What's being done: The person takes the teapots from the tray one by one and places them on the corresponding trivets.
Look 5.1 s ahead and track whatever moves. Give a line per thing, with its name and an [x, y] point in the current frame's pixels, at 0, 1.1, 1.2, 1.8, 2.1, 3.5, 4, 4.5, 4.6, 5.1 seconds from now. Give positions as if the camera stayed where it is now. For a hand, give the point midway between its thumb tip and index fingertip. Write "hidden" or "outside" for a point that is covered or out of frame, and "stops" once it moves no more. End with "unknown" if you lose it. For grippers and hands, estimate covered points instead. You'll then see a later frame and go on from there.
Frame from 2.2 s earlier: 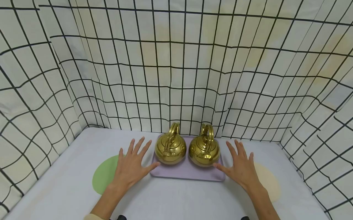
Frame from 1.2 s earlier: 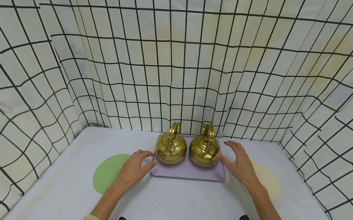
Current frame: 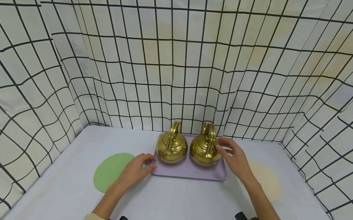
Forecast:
gold metal teapot: [206, 149] [206, 149] [206, 149] [205, 150] [205, 150] [208, 150] [210, 149] [214, 149] [215, 149] [218, 151]
right hand: [210, 143] [205, 141] [204, 141] [202, 141] [203, 141] [205, 143] [208, 143] [212, 143] [213, 143] [216, 144]

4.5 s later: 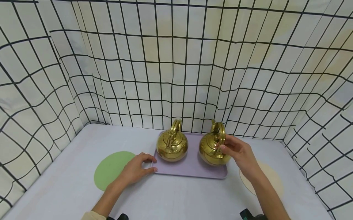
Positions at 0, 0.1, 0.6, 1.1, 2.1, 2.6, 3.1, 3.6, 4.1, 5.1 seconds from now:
gold metal teapot: [215, 148] [215, 148] [219, 149] [222, 150] [227, 153] [230, 154] [237, 156] [244, 159] [250, 162] [260, 167]
right hand: [213, 141] [213, 141] [217, 142] [220, 143] [226, 146] [229, 147] [235, 149] [243, 151] [249, 153] [260, 156]

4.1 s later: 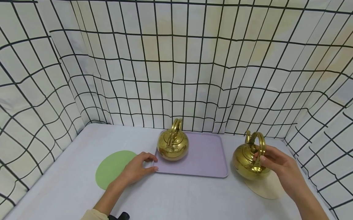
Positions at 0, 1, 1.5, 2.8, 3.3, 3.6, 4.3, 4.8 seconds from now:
gold metal teapot: [251, 161] [262, 165] [266, 169] [267, 171] stops
right hand: [250, 152] [261, 155] [266, 159] [276, 165] [279, 160] [287, 152] [274, 147] [254, 149]

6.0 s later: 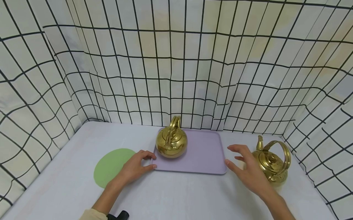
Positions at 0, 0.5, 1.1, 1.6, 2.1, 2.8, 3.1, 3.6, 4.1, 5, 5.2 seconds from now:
left hand: [150, 162] [150, 162] [149, 162] [150, 162] [150, 162] [150, 162] [150, 162] [146, 152] [144, 141] [155, 136] [157, 135]
right hand: [219, 154] [214, 155] [211, 158] [208, 162] [205, 165] [201, 167] stops

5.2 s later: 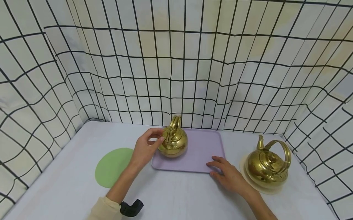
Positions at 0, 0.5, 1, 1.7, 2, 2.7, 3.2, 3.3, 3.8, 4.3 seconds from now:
gold metal teapot: [173, 141] [173, 141] [173, 141] [172, 141] [173, 141] [170, 142] [167, 140] [167, 140] [164, 141] [160, 142]
left hand: [158, 134] [162, 133] [163, 133] [163, 131] [164, 131] [163, 131] [158, 131] [157, 131] [153, 132] [147, 132]

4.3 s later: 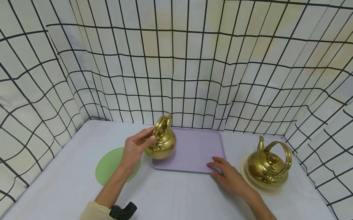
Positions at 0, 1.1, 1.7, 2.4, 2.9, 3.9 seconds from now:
gold metal teapot: [161, 142] [150, 144] [143, 145] [134, 147] [127, 151] hidden
left hand: [149, 132] [136, 133] [128, 134] [116, 137] [109, 139] unknown

